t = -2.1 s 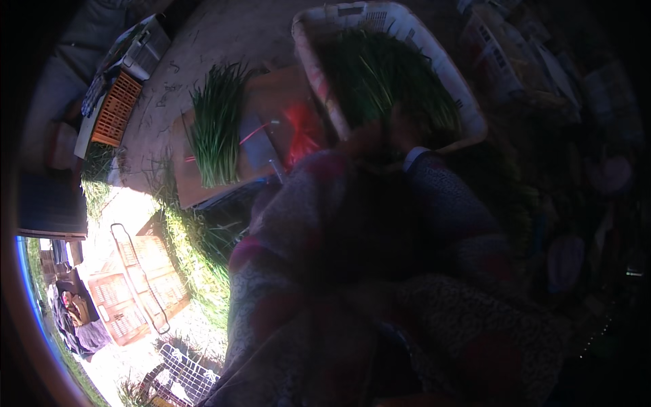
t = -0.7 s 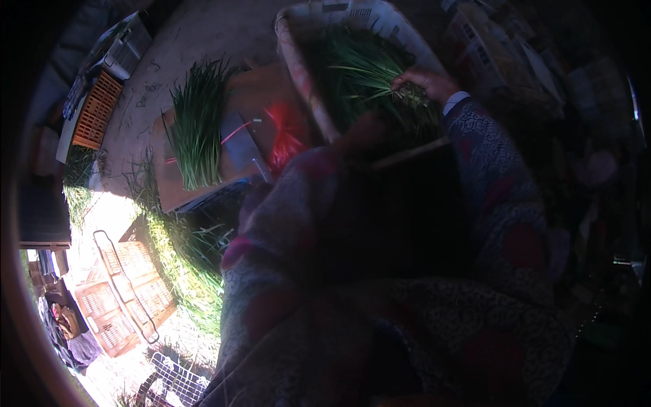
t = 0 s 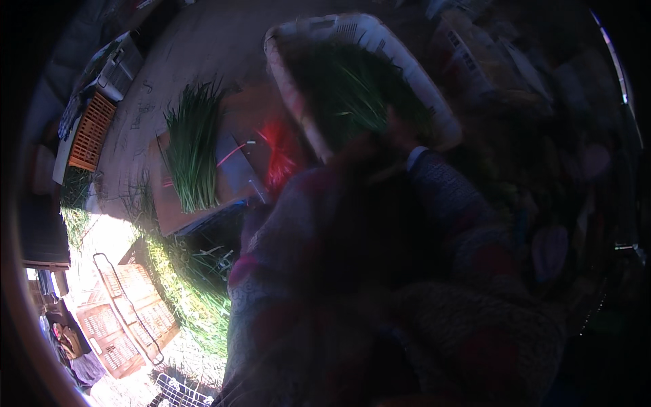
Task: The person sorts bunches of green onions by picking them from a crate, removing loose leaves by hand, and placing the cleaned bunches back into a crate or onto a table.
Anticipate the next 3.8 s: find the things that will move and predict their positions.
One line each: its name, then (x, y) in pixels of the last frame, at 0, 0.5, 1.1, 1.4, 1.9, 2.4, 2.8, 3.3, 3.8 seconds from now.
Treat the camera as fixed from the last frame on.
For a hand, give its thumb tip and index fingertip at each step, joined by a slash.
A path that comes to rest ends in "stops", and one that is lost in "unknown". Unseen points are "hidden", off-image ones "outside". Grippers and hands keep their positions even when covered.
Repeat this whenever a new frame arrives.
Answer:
bunch of green onions: (366, 104) (379, 109) (374, 114) (381, 128) (396, 141) (378, 122) (388, 119) (302, 143) (138, 325)
left hand: (380, 150)/(381, 144) (389, 160)/(394, 146) (383, 160)/(391, 149) (376, 156)/(384, 149) (380, 168)/(379, 166) (379, 166)/(382, 165) (386, 164)/(390, 162) (317, 240)/(271, 221) (111, 313)/(116, 281)
right hand: (376, 129)/(386, 108) (386, 131)/(396, 111) (381, 131)/(375, 131) (410, 166)/(400, 158) (403, 169)/(396, 160) (383, 159)/(391, 134) (406, 163)/(399, 155) (335, 245)/(314, 205) (203, 358)/(170, 336)

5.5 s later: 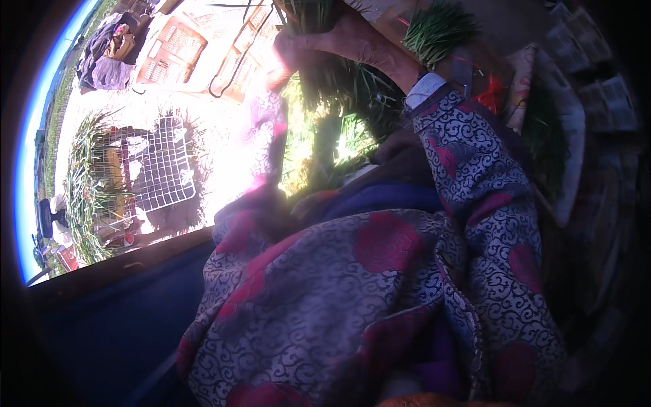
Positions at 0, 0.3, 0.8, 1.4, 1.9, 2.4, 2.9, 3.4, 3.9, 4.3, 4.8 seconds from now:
bunch of green onions: (310, 18) (308, 34) (348, 66) (335, 87) (289, 134) (307, 84) (305, 93) (300, 95) (305, 97) (314, 89) (293, 100)
left hand: (327, 51)/(334, 40) (347, 135)/(350, 126) (344, 151)/(344, 143) (316, 154)/(319, 146) (316, 142)/(325, 134) (323, 142)/(333, 128) (314, 147)/(320, 137) (318, 153)/(325, 140) (315, 149)/(320, 132) (323, 146)/(324, 132) (308, 144)/(308, 129)
right hand: (297, 51)/(293, 19) (298, 58)/(300, 44) (368, 66)/(370, 51) (347, 92)/(345, 81) (319, 178)/(307, 160) (328, 51)/(334, 40) (392, 9)/(374, 7) (338, 74)/(338, 70) outside/(405, 7) (330, 69)/(336, 63) outside

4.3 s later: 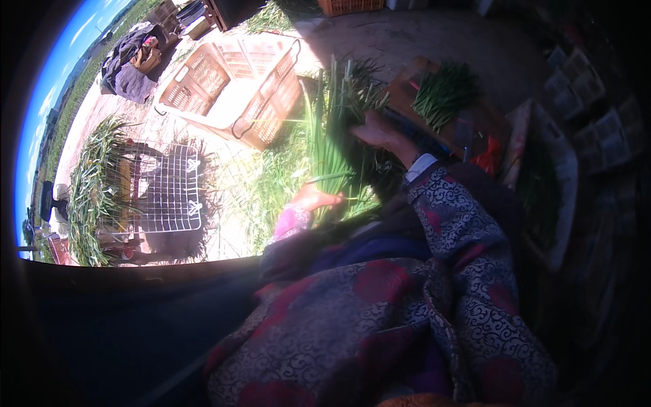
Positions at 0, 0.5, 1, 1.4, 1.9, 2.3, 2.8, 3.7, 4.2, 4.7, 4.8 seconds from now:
bunch of green onions: (330, 148) (310, 156) (328, 150) (320, 151) (309, 145) (317, 145) (313, 149) (324, 150) (303, 150) (309, 151) (308, 152)
left hand: (334, 202)/(335, 189) (319, 199)/(321, 185) (332, 192)/(326, 171) (322, 193)/(318, 175) (320, 187)/(316, 172) (329, 186)/(312, 176) (324, 188)/(320, 175) (330, 193)/(329, 180) (310, 191)/(314, 183) stops
right hand: (347, 132)/(352, 126) (432, 64)/(426, 75) (343, 125)/(351, 113) (386, 105)/(377, 117) (388, 164)/(384, 154) (343, 125)/(349, 110) (446, 84)/(440, 85) (354, 115)/(354, 113) (431, 103)/(427, 103) (357, 114)/(358, 116) (365, 120)/(366, 121)

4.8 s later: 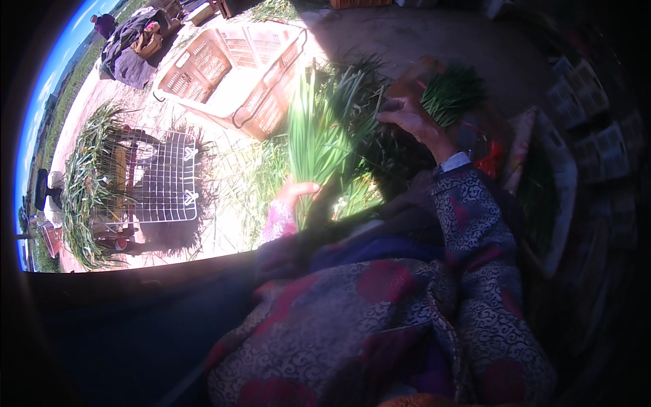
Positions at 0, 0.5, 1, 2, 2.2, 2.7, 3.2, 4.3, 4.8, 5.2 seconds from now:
bunch of green onions: (313, 144) (309, 142) (308, 139) (303, 135) (305, 134) (295, 138) (312, 137) (355, 117) (333, 137) (324, 140)
left hand: (314, 186)/(317, 174) (315, 183)/(318, 176) (318, 179)/(317, 165) (316, 177)/(315, 161) (320, 179)/(318, 161) (308, 185)/(306, 168) (317, 184)/(314, 160) (363, 172)/(322, 133) (340, 182)/(351, 176) (323, 181)/(335, 173)
right hand: (376, 116)/(376, 117) (374, 130)/(378, 112) (354, 233)/(353, 233) (353, 155)/(353, 145) (349, 109)/(349, 106) (416, 117)/(418, 112) (358, 120)/(357, 107) (347, 137)/(345, 120) (351, 124)/(348, 111) (390, 97)/(378, 99)

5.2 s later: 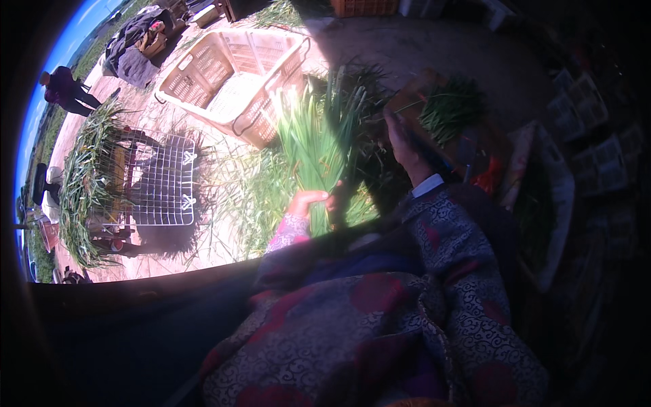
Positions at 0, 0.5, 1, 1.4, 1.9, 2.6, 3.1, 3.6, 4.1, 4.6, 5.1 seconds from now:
bunch of green onions: (319, 153) (308, 158) (296, 157) (301, 156) (302, 153) (308, 157) (274, 159) (311, 154) (294, 154) (293, 149) (287, 149)
left hand: (319, 195)/(331, 186) (319, 199)/(323, 198) (305, 195)/(311, 197) (310, 192)/(314, 191) (306, 192)/(312, 192) (312, 196)/(317, 196) (282, 191)/(288, 192) (315, 192)/(321, 187) (297, 188)/(306, 184) (306, 186)/(307, 178) (299, 181)/(304, 178)
right hand: (387, 110)/(375, 112) (349, 111)/(357, 107) (468, 78)/(463, 74) (366, 119)/(369, 114) (371, 117)/(367, 126) (369, 113)/(366, 114) (457, 76)/(454, 82) (347, 131)/(349, 132) (380, 152)/(384, 149) (337, 150)/(346, 151) (361, 205)/(360, 199)

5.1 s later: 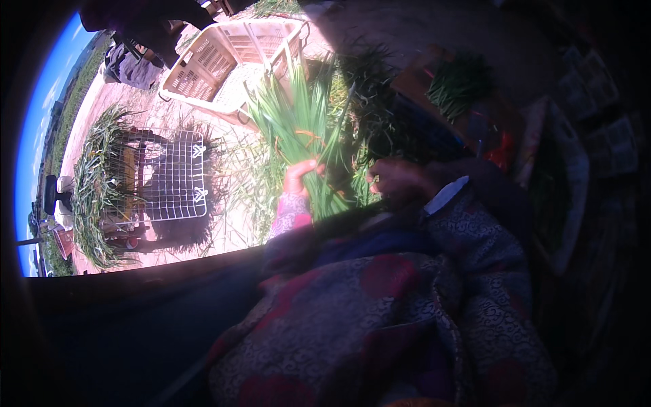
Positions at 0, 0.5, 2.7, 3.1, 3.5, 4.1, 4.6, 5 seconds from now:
bunch of green onions: (299, 130) (309, 131) (286, 141) (306, 146) (304, 146) (285, 133) (289, 133) (300, 135)
small handful of green onion stalks: hidden hidden (405, 119) (378, 125) (379, 126) (340, 138) (370, 136) (359, 154)
left hand: (312, 162)/(318, 158) (310, 166)/(319, 158) (305, 174)/(310, 163) (324, 175)/(330, 163) (316, 174)/(320, 163) (308, 158)/(312, 151) (312, 158)/(309, 146) (323, 152)/(324, 145)
right hand: (374, 183)/(373, 177) (344, 120)/(347, 117) (394, 79)/(398, 84) (351, 85)/(356, 86) (352, 84)/(357, 86) (342, 110)/(344, 112) (352, 106)/(352, 97) (328, 134)/(334, 137)

